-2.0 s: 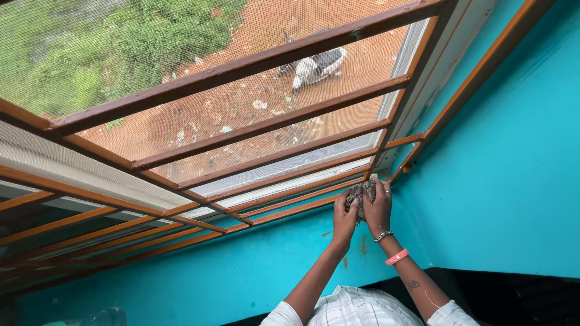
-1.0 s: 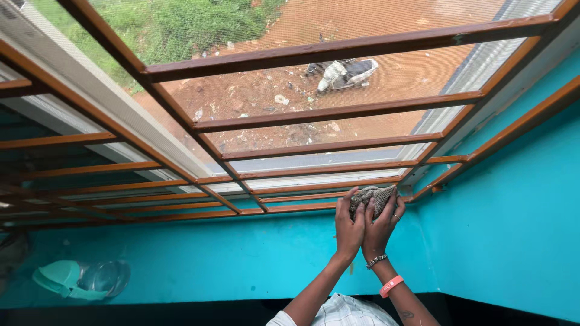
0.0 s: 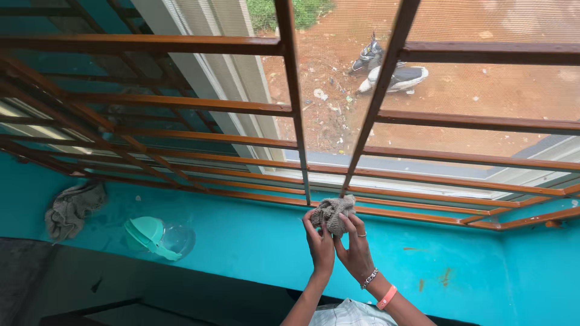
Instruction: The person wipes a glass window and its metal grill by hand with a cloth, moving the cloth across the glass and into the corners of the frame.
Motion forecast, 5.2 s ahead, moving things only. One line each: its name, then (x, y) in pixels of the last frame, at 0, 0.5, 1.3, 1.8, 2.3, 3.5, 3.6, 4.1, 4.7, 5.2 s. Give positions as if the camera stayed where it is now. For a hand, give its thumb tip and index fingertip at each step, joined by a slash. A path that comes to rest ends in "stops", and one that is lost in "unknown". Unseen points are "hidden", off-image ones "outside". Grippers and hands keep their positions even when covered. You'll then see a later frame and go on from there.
small grey woven cloth: (333, 214) (305, 193) (303, 195) (208, 189) (200, 184) (199, 186) (195, 187) (233, 194) (292, 210) (247, 175)
left hand: (326, 219)/(318, 210) (303, 199)/(296, 179) (299, 207)/(289, 183) (212, 198)/(190, 177) (209, 193)/(194, 174) (207, 196)/(187, 174) (201, 197)/(183, 179) (246, 204)/(235, 189) (292, 216)/(292, 207) (242, 186)/(236, 165)
right hand: (336, 235)/(342, 213) (309, 208)/(309, 190) (304, 215)/(298, 192) (215, 205)/(207, 180) (208, 203)/(197, 180) (208, 202)/(197, 176) (202, 203)/(193, 178) (239, 205)/(236, 188) (295, 220)/(295, 205) (245, 188)/(250, 162)

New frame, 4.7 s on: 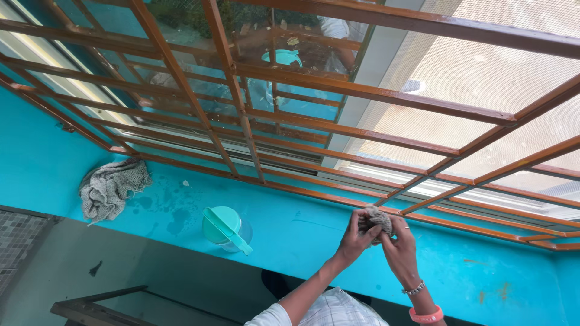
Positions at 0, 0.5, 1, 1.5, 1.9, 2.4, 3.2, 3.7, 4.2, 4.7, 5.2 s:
small grey woven cloth: (375, 221) (348, 181) (268, 158) (360, 172) (291, 155) (261, 149) (419, 188) (410, 189) (254, 154) (241, 136) (293, 155)
left hand: (379, 227)/(372, 216) (338, 192)/(338, 169) (263, 175)/(250, 152) (347, 185)/(346, 155) (286, 171)/(274, 143) (263, 166)/(248, 141) (408, 194)/(420, 167) (396, 192)/(410, 167) (256, 167)/(245, 139) (231, 153)/(226, 126) (281, 156)/(275, 131)
right hand: (380, 231)/(380, 216) (342, 195)/(357, 168) (267, 173)/(266, 146) (349, 181)/(368, 164) (292, 174)/(296, 146) (268, 171)/(267, 140) (414, 202)/(435, 183) (392, 193)/(419, 179) (260, 175)/(264, 143) (242, 143)/(241, 129) (318, 147)/(304, 149)

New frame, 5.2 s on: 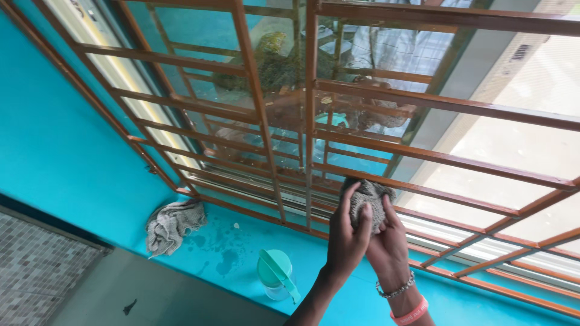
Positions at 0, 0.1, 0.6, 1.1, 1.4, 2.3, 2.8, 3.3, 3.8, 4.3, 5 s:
small grey woven cloth: (369, 205) (405, 214) (509, 251) (468, 213) (344, 178) (381, 159) (565, 205) (434, 196) (311, 153) (307, 134) (448, 109)
left hand: (364, 204)/(357, 182) (405, 216)/(396, 193) (505, 241)/(508, 226) (442, 213)/(438, 196) (325, 198)/(321, 182) (378, 183)/(366, 147) (549, 234)/(574, 193) (423, 215)/(431, 187) (304, 168)/(301, 135) (290, 142)/(300, 124) (437, 134)/(424, 86)
right hand: (388, 199)/(375, 199) (427, 211)/(409, 206) (534, 264)/(514, 248) (451, 214)/(480, 191) (332, 194)/(342, 163) (382, 189)/(394, 149) (542, 227)/outside (426, 214)/(449, 192) (320, 171)/(324, 144) (299, 152)/(294, 126) (439, 126)/(455, 86)

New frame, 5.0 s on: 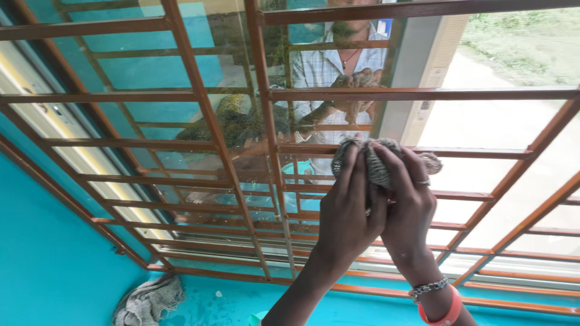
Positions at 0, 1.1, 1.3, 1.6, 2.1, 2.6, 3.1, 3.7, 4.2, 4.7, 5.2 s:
small grey woven cloth: (379, 162) (500, 147) (427, 119) (300, 117) (421, 111) (548, 155) (460, 261) (308, 237) (271, 201) (281, 243) (281, 268)
left hand: (375, 182)/(357, 146) (475, 165)/(494, 131) (401, 138)/(405, 96) (291, 131)/(273, 94) (409, 126)/(397, 84) (523, 185)/(544, 144) (442, 273)/(447, 266) (309, 246)/(301, 231) (251, 214)/(243, 188) (266, 253)/(265, 243) (271, 272)/(275, 255)
right hand: (375, 176)/(378, 145) (480, 146)/(509, 132) (420, 132)/(438, 104) (310, 141)/(296, 93) (422, 130)/(420, 92) (539, 167)/(557, 149) (441, 258)/(470, 251) (316, 258)/(319, 230) (270, 216)/(274, 196) (284, 260)/(282, 245) (285, 281)/(279, 265)

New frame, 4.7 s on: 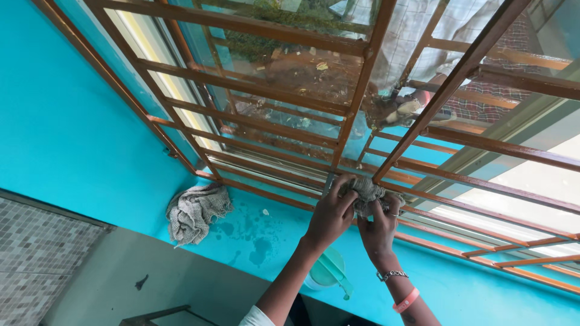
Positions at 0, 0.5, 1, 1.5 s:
small grey woven cloth: (369, 196) (348, 216) (332, 163) (249, 168)
left hand: (352, 203)/(356, 193) (335, 216)/(343, 202) (310, 170)/(318, 152) (239, 176)/(237, 157)
right hand: (363, 213)/(368, 198) (350, 229)/(348, 213) (330, 185)/(340, 162) (250, 180)/(259, 159)

